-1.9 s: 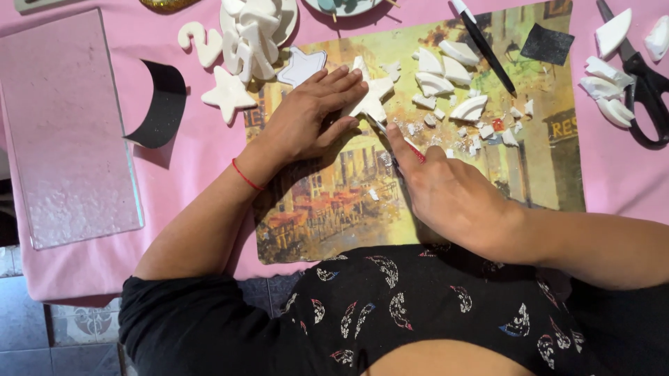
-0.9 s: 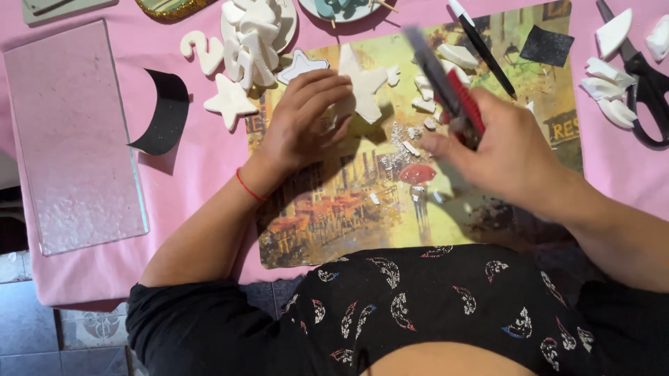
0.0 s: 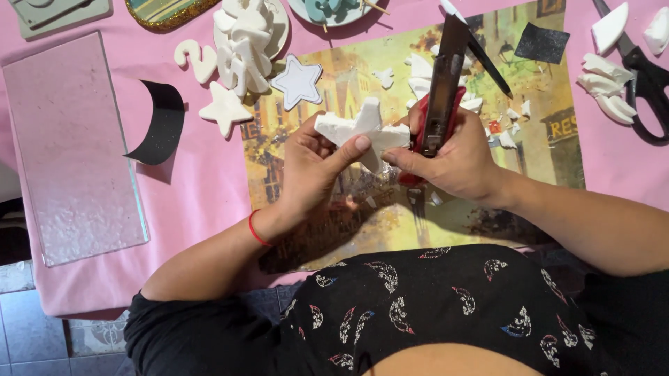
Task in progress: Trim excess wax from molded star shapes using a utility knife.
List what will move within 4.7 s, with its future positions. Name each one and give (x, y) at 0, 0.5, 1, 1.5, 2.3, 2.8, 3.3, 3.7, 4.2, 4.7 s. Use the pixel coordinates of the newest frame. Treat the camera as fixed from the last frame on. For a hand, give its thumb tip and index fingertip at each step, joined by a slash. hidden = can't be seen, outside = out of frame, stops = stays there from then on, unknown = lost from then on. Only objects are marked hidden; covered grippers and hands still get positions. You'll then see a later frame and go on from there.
white molded star with rough edges: (364, 131) (351, 126) (355, 124) (368, 117) (357, 92) (340, 88) (356, 86) (354, 98) (354, 101) (350, 105)
red utility knife: (439, 104) (443, 88) (439, 101) (449, 95) (447, 52) (439, 106) (438, 96) (433, 104) (420, 130) (413, 149)
left hand: (361, 146)/(353, 127) (359, 129)/(339, 118) (363, 137)/(344, 121) (380, 127)/(358, 118) (371, 103)/(350, 85) (359, 101)/(339, 76) (358, 108)/(357, 75) (367, 118)/(357, 98) (363, 112)/(324, 76) (363, 139)/(365, 135)
right hand: (391, 156)/(414, 135) (415, 119)/(429, 113) (393, 139)/(418, 128) (377, 140)/(415, 119) (415, 85)/(424, 72) (420, 115)/(423, 99) (408, 112)/(431, 109) (425, 115)/(421, 101) (425, 138)/(404, 105) (425, 154)/(401, 113)

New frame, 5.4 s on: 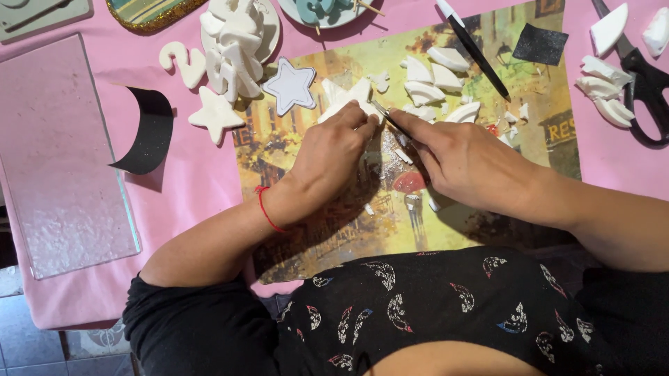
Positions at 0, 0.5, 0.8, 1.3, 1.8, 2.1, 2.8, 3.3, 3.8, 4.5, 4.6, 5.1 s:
white molded star with rough edges: (347, 100) (347, 101) (347, 101) (348, 99) (350, 96) (349, 105) (362, 102) (365, 103) (365, 102) (364, 102) (358, 102) (350, 92)
red utility knife: (410, 140) (409, 142) (408, 141) (407, 148) (424, 129) (420, 129) (411, 133) (410, 136) (405, 145) (417, 143) (429, 132) (451, 95)
left hand: (361, 134)/(367, 117) (363, 135)/(365, 123) (365, 134)/(367, 125) (366, 131)/(366, 126) (371, 126)/(360, 118) (363, 134)/(354, 103) (356, 148)/(364, 109) (356, 153)/(363, 109) (357, 152)/(362, 110) (353, 152)/(362, 109) (367, 137)/(351, 112) (363, 122)/(333, 91)
right hand: (424, 148)/(394, 108) (425, 149)/(394, 110) (426, 148)/(392, 110) (417, 146)/(394, 108) (447, 138)/(407, 106) (447, 132)/(407, 122) (437, 142)/(399, 118) (441, 148)/(400, 119) (430, 154)/(393, 120) (441, 147)/(408, 124) (445, 136)/(425, 113) (435, 93)/(445, 101)

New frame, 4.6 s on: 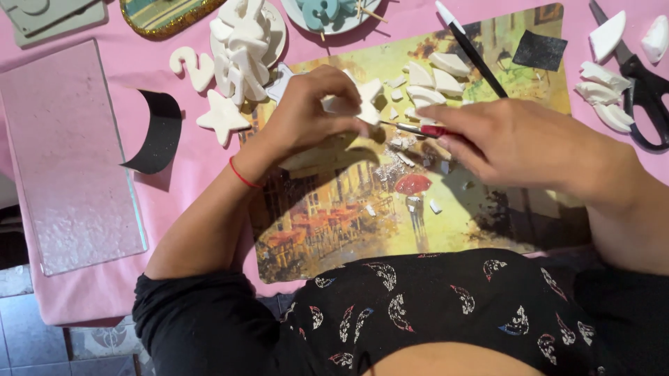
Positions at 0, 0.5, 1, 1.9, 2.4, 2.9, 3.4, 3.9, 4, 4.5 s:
white molded star with rough edges: (363, 100) (355, 91) (381, 89) (376, 103) (369, 106) (362, 107) (365, 119) (365, 116) (370, 121) (370, 123)
red utility knife: (433, 131) (454, 94) (462, 74) (455, 90) (454, 120) (435, 112) stops
left hand: (371, 135)/(355, 111) (367, 122)/(338, 90) (401, 116)/(382, 91) (387, 114)/(387, 86) (393, 123)/(389, 101) (377, 100)/(362, 84) (388, 117)/(373, 80) (385, 116)/(371, 80) (388, 119)/(374, 89) (389, 119)/(372, 90)
right hand: (448, 134)/(429, 112) (439, 92)/(449, 101) (428, 95)/(430, 67) (467, 37)/(430, 66) (447, 103)/(433, 125) (417, 122)/(419, 85) (414, 121)/(418, 93) (417, 119)/(420, 87) stops

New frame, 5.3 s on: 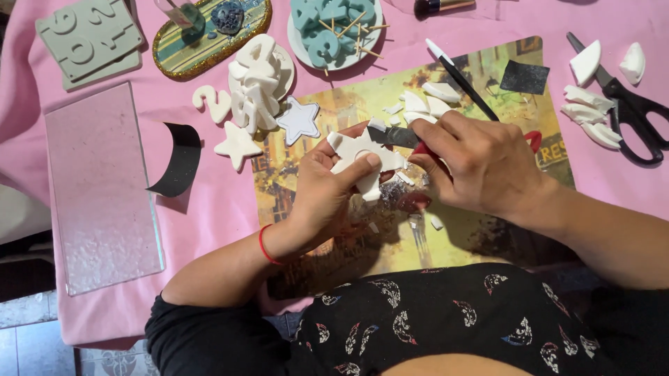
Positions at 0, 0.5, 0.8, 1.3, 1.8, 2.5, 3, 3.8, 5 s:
white molded star with rough edges: (366, 157) (376, 165) (386, 177) (373, 150) (394, 174) (387, 169) stops
red utility knife: (422, 144) (454, 113) (451, 136) (452, 143) (447, 153) (430, 144) (433, 143) (436, 140) (455, 124)
left hand: (382, 155)/(367, 126) (380, 175)/(380, 141) (396, 189)/(397, 155) (385, 152)/(372, 135) (388, 168)/(384, 141) (380, 157)/(376, 142) (385, 164)/(378, 143) (384, 168)/(383, 148) (392, 166)/(385, 145)
right hand: (411, 153)/(416, 127) (448, 115)/(454, 95) (413, 149)/(411, 141) (412, 161)/(411, 144) (405, 159)/(404, 142) (425, 144)/(447, 149) (427, 139)/(452, 148) (434, 132)/(456, 144) (442, 141)/(435, 139)

